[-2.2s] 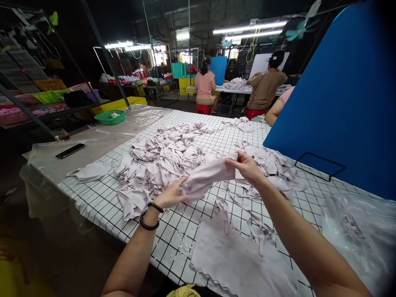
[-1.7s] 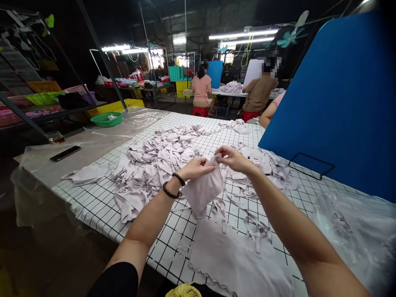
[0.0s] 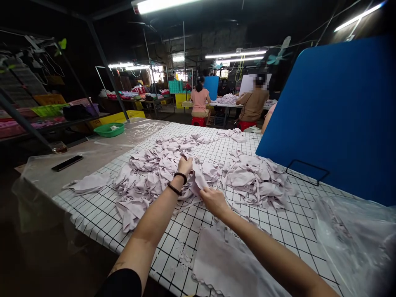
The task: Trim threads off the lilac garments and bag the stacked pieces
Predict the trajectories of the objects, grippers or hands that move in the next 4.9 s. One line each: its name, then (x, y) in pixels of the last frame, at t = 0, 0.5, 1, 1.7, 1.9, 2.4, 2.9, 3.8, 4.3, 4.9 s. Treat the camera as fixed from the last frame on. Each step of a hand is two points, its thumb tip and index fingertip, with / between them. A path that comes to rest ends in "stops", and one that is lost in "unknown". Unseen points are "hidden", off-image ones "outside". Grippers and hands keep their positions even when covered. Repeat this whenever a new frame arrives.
lilac camisole with scalloped hem: (198, 181) (206, 201) (211, 196) (231, 191) (238, 187) (255, 156) (269, 153) (245, 245) (246, 267) (245, 267)
left hand: (192, 158)/(190, 160) (195, 177)/(193, 179) (197, 208)/(203, 203) (210, 196)/(214, 195) (211, 182)/(211, 185) (230, 146)/(222, 145) (243, 138)/(239, 129) (211, 231)/(214, 230) (198, 268)/(210, 265) outside/(293, 286)
right hand: (203, 195)/(202, 196) (226, 186)/(228, 188) (229, 184)/(232, 185) (252, 184)/(253, 185) (266, 180)/(267, 182) (302, 144)/(303, 144) (326, 146)/(322, 140) (297, 275)/(292, 276) outside (271, 217)/(270, 222)

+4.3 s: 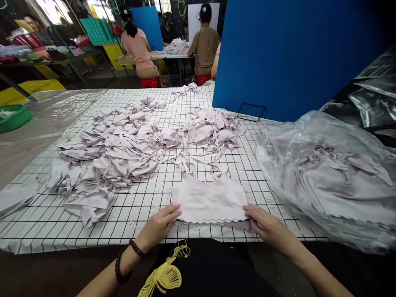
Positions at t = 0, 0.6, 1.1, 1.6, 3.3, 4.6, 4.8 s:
lilac camisole with scalloped hem: (210, 200) (211, 200) (211, 203) (211, 201) (195, 198) (210, 203) (209, 203)
left hand: (174, 220)/(183, 213) (236, 206)/(239, 197) (229, 187)/(230, 183) (229, 186)/(230, 183) (223, 174)/(228, 179) (223, 191)/(219, 191) (224, 191)/(220, 191)
right hand: (252, 221)/(242, 216) (225, 157)/(225, 161) (215, 155)/(218, 156) (225, 140)/(226, 140) unknown

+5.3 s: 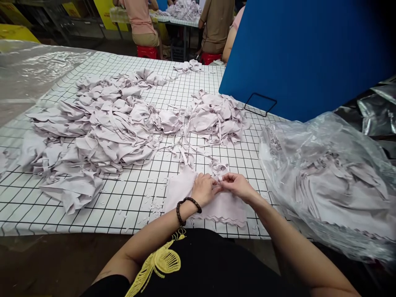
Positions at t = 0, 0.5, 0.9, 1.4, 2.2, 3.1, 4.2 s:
left hand: (223, 188)/(218, 187) (218, 185)/(216, 178) (188, 175)/(191, 169) (181, 168)/(191, 168) (185, 170)/(191, 168) (194, 187)/(188, 183) (192, 184)/(189, 184)
right hand: (220, 183)/(222, 182) (217, 151)/(221, 154) (177, 152)/(183, 150) (181, 136)/(179, 138) (192, 164)/(195, 160) (189, 177)/(192, 175) (192, 182)/(187, 178)

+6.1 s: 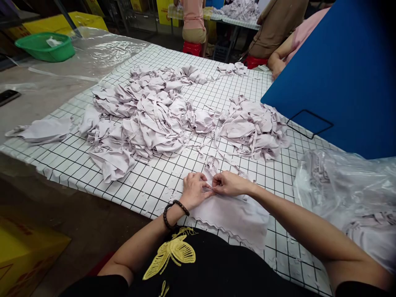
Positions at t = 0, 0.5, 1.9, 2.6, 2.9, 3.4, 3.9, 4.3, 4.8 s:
lilac camisole with scalloped hem: (228, 212) (228, 212) (227, 209) (229, 211) (220, 206) stops
lilac camisole with scalloped hem: hidden hidden hidden hidden hidden (151, 124) (197, 132) (193, 130) (211, 119)
left hand: (215, 193)/(211, 190) (215, 193)/(210, 190) (216, 194)/(211, 188) (221, 198)/(224, 181) (188, 169)/(185, 154) (165, 153)/(165, 154) (178, 141)/(179, 138) (182, 143)/(184, 138) (209, 139)/(209, 129)
right hand: (216, 189)/(217, 190) (215, 189)/(216, 190) (217, 156)/(218, 157) (254, 190)/(250, 188) (244, 183)/(240, 180) (158, 126)/(160, 126) (228, 139)/(232, 143) (205, 144)/(206, 144) (245, 107)/(245, 113)

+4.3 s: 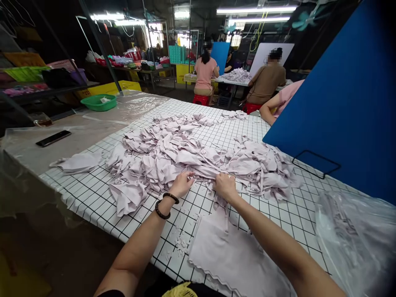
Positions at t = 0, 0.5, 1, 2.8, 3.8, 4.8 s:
lilac camisole with scalloped hem: (203, 167) (220, 159) (256, 153) (237, 174) (203, 173) (222, 167)
left hand: (193, 179)/(195, 174) (218, 177)/(218, 167) (251, 145)/(247, 139) unknown
right hand: (215, 181)/(215, 181) (248, 153)/(249, 157) (293, 126)/(286, 124) (258, 152)/(258, 150) (237, 153)/(235, 150) (263, 152)/(260, 155)

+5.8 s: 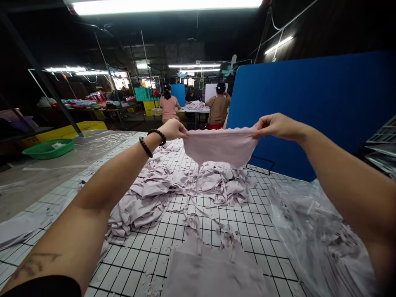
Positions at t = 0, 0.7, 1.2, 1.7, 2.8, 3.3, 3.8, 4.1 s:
lilac camisole with scalloped hem: (220, 146) (218, 189) (215, 250) (215, 286) (215, 282) stops
left hand: (187, 139)/(187, 136) (182, 182)/(185, 180) (170, 257)/(179, 251) outside (251, 273)/(251, 261) (246, 260)/(253, 264) (235, 238)/(240, 244) (241, 250)/(240, 253)
right hand: (252, 137)/(258, 132) (248, 190)/(249, 190) (268, 272)/(261, 268) outside (235, 199)/(235, 201) (244, 195)/(238, 193) (240, 240)/(228, 232) (239, 247)/(227, 236)

